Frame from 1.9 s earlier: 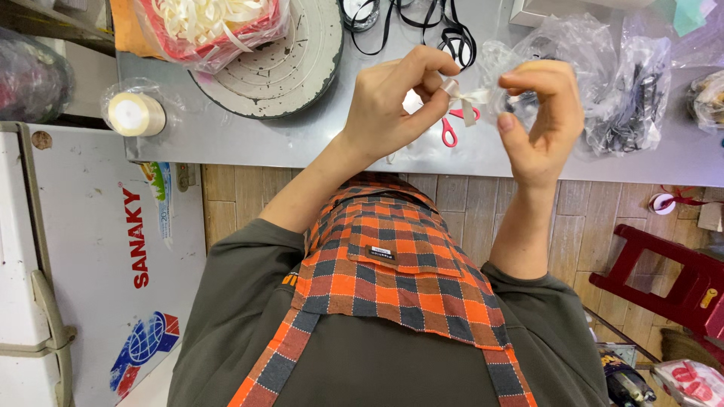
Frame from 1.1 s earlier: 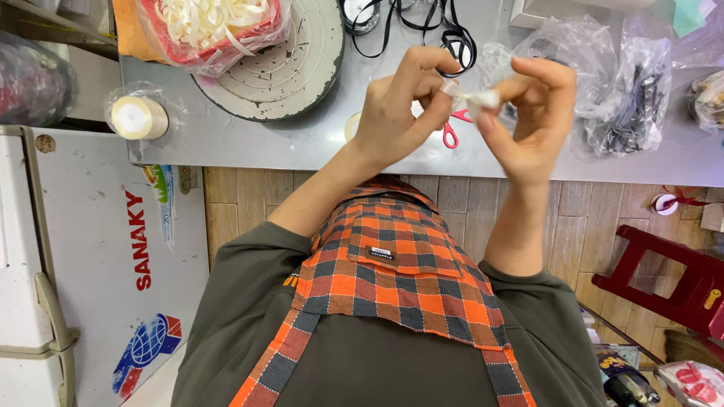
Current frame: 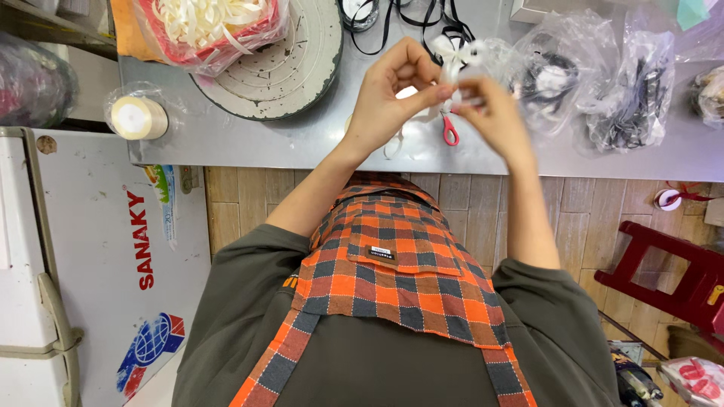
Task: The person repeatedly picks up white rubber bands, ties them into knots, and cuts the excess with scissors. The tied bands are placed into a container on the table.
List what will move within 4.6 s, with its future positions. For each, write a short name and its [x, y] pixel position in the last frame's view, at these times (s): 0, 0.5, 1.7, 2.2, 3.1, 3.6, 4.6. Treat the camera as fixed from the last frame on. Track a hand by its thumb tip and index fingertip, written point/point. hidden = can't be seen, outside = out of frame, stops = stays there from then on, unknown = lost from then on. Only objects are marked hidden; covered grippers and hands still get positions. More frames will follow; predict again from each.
white ribbon bow: [455, 59] [460, 39] [372, 40] outside hidden hidden hidden
white ribbon bow: hidden hidden hidden hidden [347, 118] [472, 36] [540, 44]
red-handled scissors: [450, 124] [451, 110] [349, 128] [392, 154] [439, 109] [429, 94] [429, 94]
left hand: [449, 92]/[429, 75] [448, 97]/[459, 69] [355, 113]/[372, 67] [275, 49]/outside [355, 106]/[351, 61] [431, 71]/[437, 70] [453, 60]/[448, 69]
right hand: [456, 111]/[463, 88] [448, 128]/[468, 103] [389, 166]/[386, 128] [402, 178]/[408, 147] [432, 120]/[439, 110] [464, 48]/[462, 54] [604, 31]/[568, 48]

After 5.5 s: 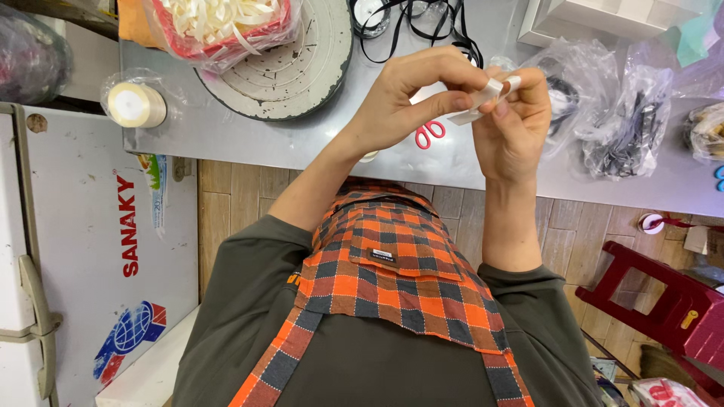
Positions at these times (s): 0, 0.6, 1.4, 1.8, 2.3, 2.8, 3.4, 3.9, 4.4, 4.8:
white ribbon bow: [490, 92] [485, 101] [478, 105] [469, 100] [485, 107] [476, 125] [496, 123] [481, 119] [482, 118] [469, 112]
left hand: [470, 106]/[481, 88] [467, 118]/[472, 92] [466, 123]/[481, 95] [463, 95]/[471, 77] [472, 115]/[473, 72] [468, 116]/[462, 79] [483, 135]/[486, 106] [476, 123]/[475, 113] [476, 120]/[485, 102] [445, 96]/[449, 102]
right hand: [500, 104]/[506, 90] [499, 105]/[493, 96] [475, 110]/[471, 99] [476, 99]/[477, 93] [499, 106]/[487, 102] [471, 129]/[481, 123] [488, 118]/[507, 137] [472, 113]/[488, 127] [486, 107]/[492, 124] [480, 128]/[497, 130]

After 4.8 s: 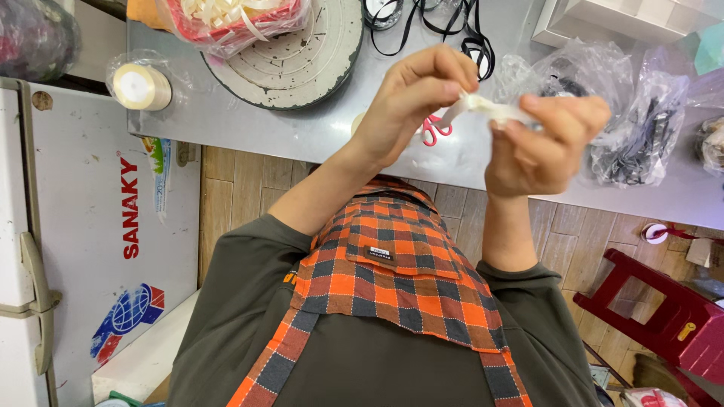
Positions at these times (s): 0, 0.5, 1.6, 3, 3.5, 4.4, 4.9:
white ribbon bow: [477, 105] [488, 92] [502, 104] [477, 97] [480, 102] [470, 105] [475, 110]
left hand: [453, 87]/[456, 94] [468, 98]/[472, 59] [476, 109]/[483, 92] [451, 87]/[453, 60] [455, 102]/[478, 79] [452, 90]/[467, 74] [455, 94]/[476, 83]
right hand: [487, 123]/[505, 125] [524, 109]/[544, 114] [519, 114]/[540, 112] [483, 100]/[484, 101] [483, 103]/[477, 108] [502, 112]/[506, 86] [505, 108]/[518, 97]

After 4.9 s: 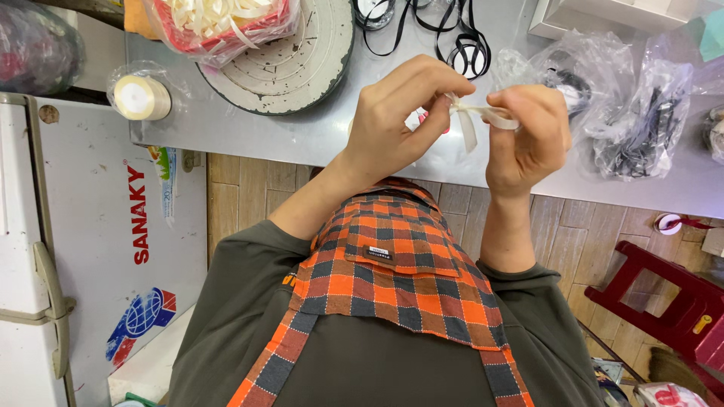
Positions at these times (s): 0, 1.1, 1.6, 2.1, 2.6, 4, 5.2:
white ribbon bow: [466, 109] [480, 102] [489, 112] [472, 124] [459, 118] [513, 101] [489, 114]
left hand: [446, 93]/[465, 82] [460, 123]/[445, 73] [442, 119]/[450, 75] [446, 110]/[455, 97] [427, 109]/[436, 84] [453, 99]/[448, 108] [472, 130]/[488, 110]
right hand: [497, 106]/[510, 94] [521, 79]/[519, 60] [513, 85]/[533, 84] [488, 135]/[482, 94] [471, 131]/[473, 93] [571, 99]/[546, 108] [500, 106]/[497, 100]

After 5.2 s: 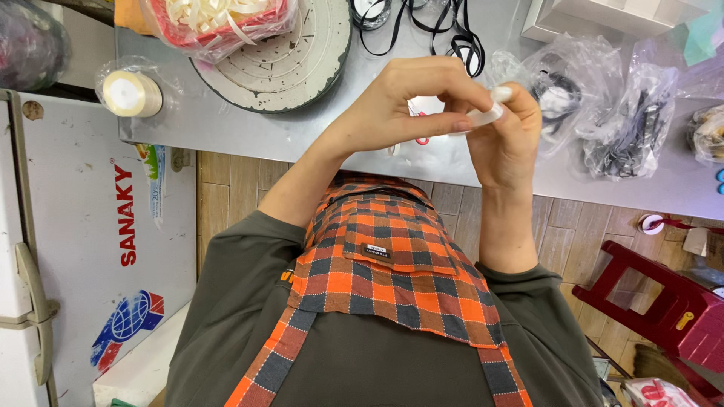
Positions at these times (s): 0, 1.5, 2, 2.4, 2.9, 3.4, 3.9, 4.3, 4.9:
white ribbon bow: [486, 112] [469, 121] [502, 133] [486, 129] [496, 105] [490, 124] [483, 100] [476, 105] [488, 116]
left hand: [470, 127]/[486, 108] [460, 106]/[455, 76] [486, 144]/[477, 105] [477, 128]/[477, 108] [439, 80]/[442, 73] [474, 140]/[479, 82] [464, 120]/[459, 57] [464, 119]/[459, 56] [473, 128]/[468, 76]
right hand: [497, 104]/[494, 98] [462, 135]/[475, 130] [493, 129]/[526, 133] [481, 125]/[505, 124] [524, 125]/[540, 119] [568, 111]/[583, 104] [486, 106]/[491, 102] [482, 115]/[481, 101] [482, 124]/[498, 116]

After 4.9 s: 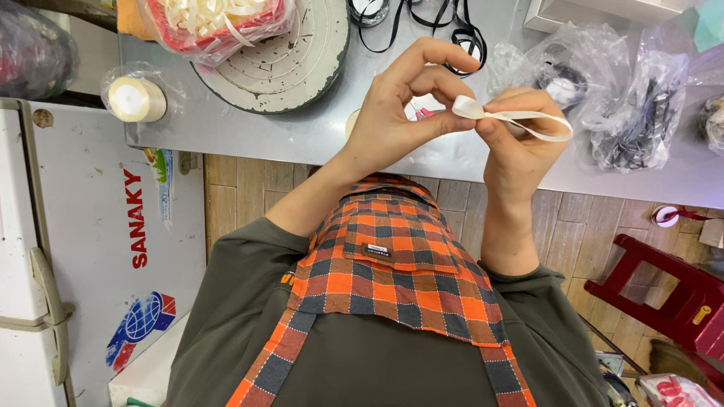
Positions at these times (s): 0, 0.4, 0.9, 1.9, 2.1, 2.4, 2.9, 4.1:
white ribbon bow: [486, 113] [531, 102] [494, 115] [472, 104] [474, 103] [479, 108] [495, 111] [510, 97]
left hand: [471, 125]/[464, 73] [461, 150]/[490, 70] [479, 106]/[492, 86] [468, 80]/[464, 69] [469, 77]/[462, 67] [487, 86]/[483, 79] [491, 95]/[487, 86] [462, 109]/[470, 69]
right hand: [480, 120]/[497, 112] [530, 109]/[535, 109] [479, 115]/[503, 117] [486, 108]/[496, 103] [482, 99]/[499, 102] [482, 99]/[489, 102] [503, 106]/[523, 103] [535, 81]/[556, 64]

